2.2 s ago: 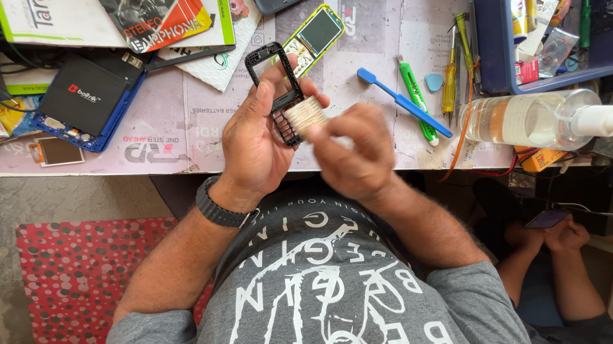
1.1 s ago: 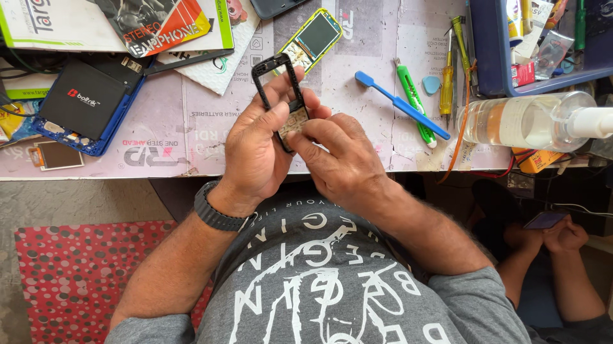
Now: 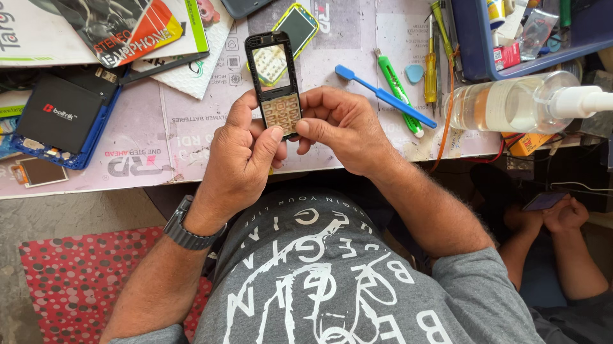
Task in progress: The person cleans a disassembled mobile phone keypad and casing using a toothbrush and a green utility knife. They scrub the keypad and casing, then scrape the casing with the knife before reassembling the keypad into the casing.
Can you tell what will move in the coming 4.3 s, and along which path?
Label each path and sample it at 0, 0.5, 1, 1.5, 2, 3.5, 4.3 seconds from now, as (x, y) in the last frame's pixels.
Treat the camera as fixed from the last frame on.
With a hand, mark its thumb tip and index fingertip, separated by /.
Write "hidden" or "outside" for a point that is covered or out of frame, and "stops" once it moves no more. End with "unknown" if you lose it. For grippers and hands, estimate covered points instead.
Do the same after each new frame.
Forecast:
black phone front casing: (275, 86) (283, 103) (269, 91) (273, 104) (268, 94) (199, 80) (178, 88)
beige rubber keypad: (281, 114) (283, 131) (274, 116) (280, 131) (275, 116) hidden (170, 110)
yellow phone housing: (285, 44) (285, 44) (285, 44) (285, 44) (285, 44) (292, 51) (316, 130)
phone circuit board with screen: (286, 43) (286, 43) (286, 43) (286, 43) (286, 43) (294, 51) (318, 133)
left hand: (277, 130)/(268, 91) (274, 138)/(275, 108) (273, 130)/(267, 102) (265, 122)/(265, 109) (270, 123)/(261, 101) (200, 79)/(185, 68) (278, 139)/(323, 107)
right hand: (302, 125)/(291, 107) (297, 121)/(287, 117) (288, 124)/(276, 102) (286, 114)/(281, 120) (285, 127)/(272, 105) (295, 87)/(316, 45) (321, 188)/(361, 150)

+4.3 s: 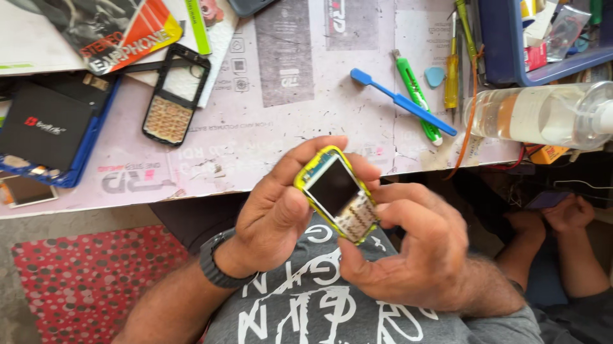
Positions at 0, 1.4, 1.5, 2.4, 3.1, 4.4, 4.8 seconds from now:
yellow phone housing: (338, 196) (296, 179) (292, 177) (291, 140) (310, 146) (289, 126) (290, 120)
phone circuit board with screen: (340, 197) (300, 188) (297, 184) (297, 149) (318, 161) (317, 145) (320, 141)
blue toothbrush: (403, 101) (326, 159) (341, 129) (397, 120) stops
left hand: (288, 192)/(337, 140) (294, 171)/(313, 131) (292, 171)/(311, 129) (278, 110)/(293, 94) (285, 143)/(298, 117) (298, 153)/(286, 114) (299, 152)/(285, 111)
right hand: (335, 234)/(385, 201) (337, 173)/(329, 152) (351, 154)/(343, 137) (309, 160)/(310, 126) (324, 155)/(313, 113) (290, 173)/(305, 96) (289, 171)/(309, 102)

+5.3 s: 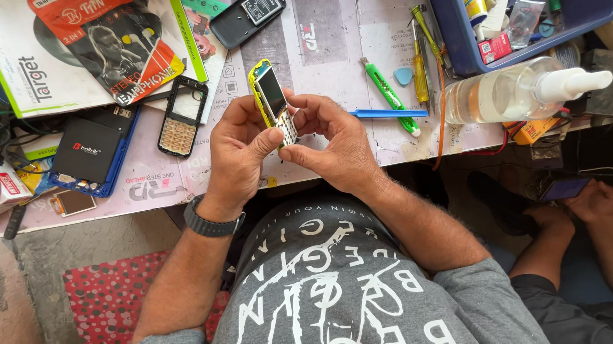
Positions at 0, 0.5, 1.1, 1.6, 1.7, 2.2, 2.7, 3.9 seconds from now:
yellow phone housing: (265, 107) (260, 106) (142, 127) (204, 132) (211, 129) (248, 126) (273, 147) (272, 153)
phone circuit board with screen: (277, 106) (278, 105) (246, 142) (237, 126) stops
blue toothbrush: (381, 113) (381, 113) (381, 113) (370, 113) (375, 113) (324, 165) (311, 154) (341, 133)
left hand: (280, 133)/(274, 101) (273, 134)/(268, 103) (136, 144)/(140, 104) (171, 121)/(214, 94) (175, 116)/(222, 91) (199, 100)/(252, 69) (201, 102)/(301, 101) (220, 111)/(295, 109)
right hand: (284, 157)/(289, 98) (289, 155)/(293, 96) (280, 167)/(276, 129) (355, 126)/(358, 107) (368, 129)/(370, 112) (332, 168)/(314, 152) (335, 150)/(303, 142) (353, 143)/(332, 124)

